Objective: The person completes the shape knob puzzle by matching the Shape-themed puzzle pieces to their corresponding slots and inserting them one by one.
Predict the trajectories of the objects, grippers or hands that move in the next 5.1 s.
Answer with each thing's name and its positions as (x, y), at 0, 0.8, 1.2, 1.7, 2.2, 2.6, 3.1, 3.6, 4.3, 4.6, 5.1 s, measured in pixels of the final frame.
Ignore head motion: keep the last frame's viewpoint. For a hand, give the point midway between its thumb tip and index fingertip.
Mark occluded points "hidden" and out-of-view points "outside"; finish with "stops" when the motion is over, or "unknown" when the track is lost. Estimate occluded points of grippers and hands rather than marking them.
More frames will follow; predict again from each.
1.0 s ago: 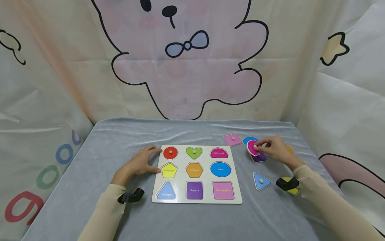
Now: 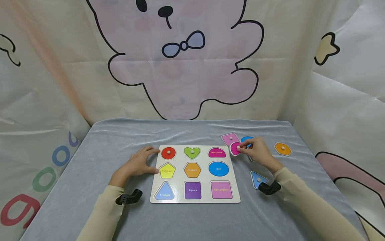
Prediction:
magenta half-circle puzzle piece: (236, 149) (227, 150) (222, 151) (216, 152) stops
right hand: (242, 150) (232, 151) (228, 153) (221, 154) (220, 154) (220, 154) (219, 154) (221, 152) (234, 153) (241, 156) (257, 162)

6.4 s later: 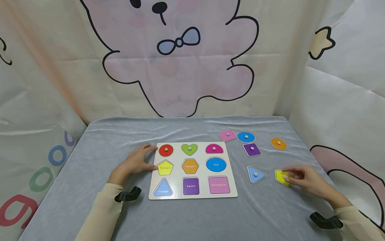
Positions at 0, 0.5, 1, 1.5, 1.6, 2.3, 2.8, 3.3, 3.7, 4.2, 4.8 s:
yellow pentagon puzzle piece: (283, 177) (282, 177) (279, 173) (256, 160) (251, 158) (211, 155) (193, 158) (176, 160) (167, 167) stops
right hand: (289, 177) (288, 178) (285, 175) (262, 162) (256, 160) (215, 156) (196, 159) (178, 161) (169, 167) (166, 168) (165, 168)

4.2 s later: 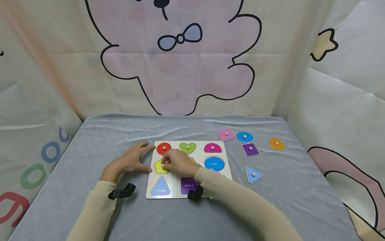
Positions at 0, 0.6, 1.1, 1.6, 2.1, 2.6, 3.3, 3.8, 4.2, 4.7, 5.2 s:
right hand: (164, 167) (163, 167) (174, 155) (188, 150) (201, 149) (220, 145) (245, 143) (268, 141) (277, 140) (279, 144) (281, 145)

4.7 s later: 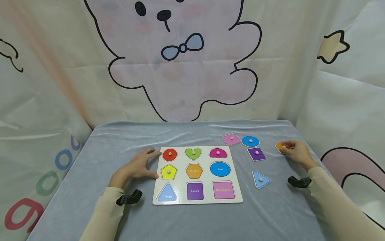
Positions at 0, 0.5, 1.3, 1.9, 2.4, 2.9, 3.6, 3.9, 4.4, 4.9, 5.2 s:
orange hexagon puzzle piece: (283, 147) (282, 147) (279, 146) (273, 145) (263, 145) (253, 147) (236, 153) (230, 155) (220, 158) (212, 162) (208, 163)
right hand: (286, 148) (288, 148) (285, 146) (278, 146) (268, 146) (258, 148) (240, 155) (234, 156) (224, 159) (215, 164) (211, 165)

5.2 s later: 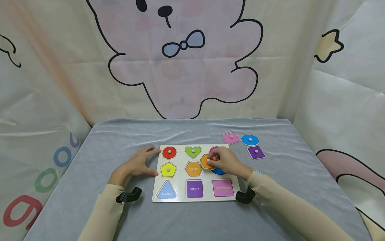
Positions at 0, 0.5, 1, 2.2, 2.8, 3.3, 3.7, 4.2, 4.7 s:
orange hexagon puzzle piece: (208, 161) (197, 165) (194, 167) stops
right hand: (210, 163) (200, 167) (196, 169) (194, 170) (214, 147) (236, 140) (250, 136) (254, 138) (253, 140)

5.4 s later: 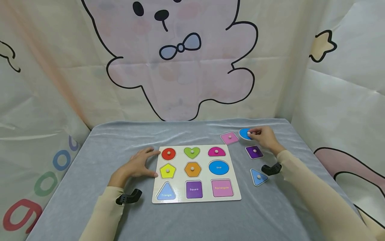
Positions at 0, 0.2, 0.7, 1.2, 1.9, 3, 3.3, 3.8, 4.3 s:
blue oval puzzle piece: (247, 134) (245, 134) (239, 135) (232, 139) (229, 146) (220, 163) (219, 165) stops
right hand: (252, 134) (249, 134) (243, 135) (237, 139) (233, 147) (224, 164) (222, 167) stops

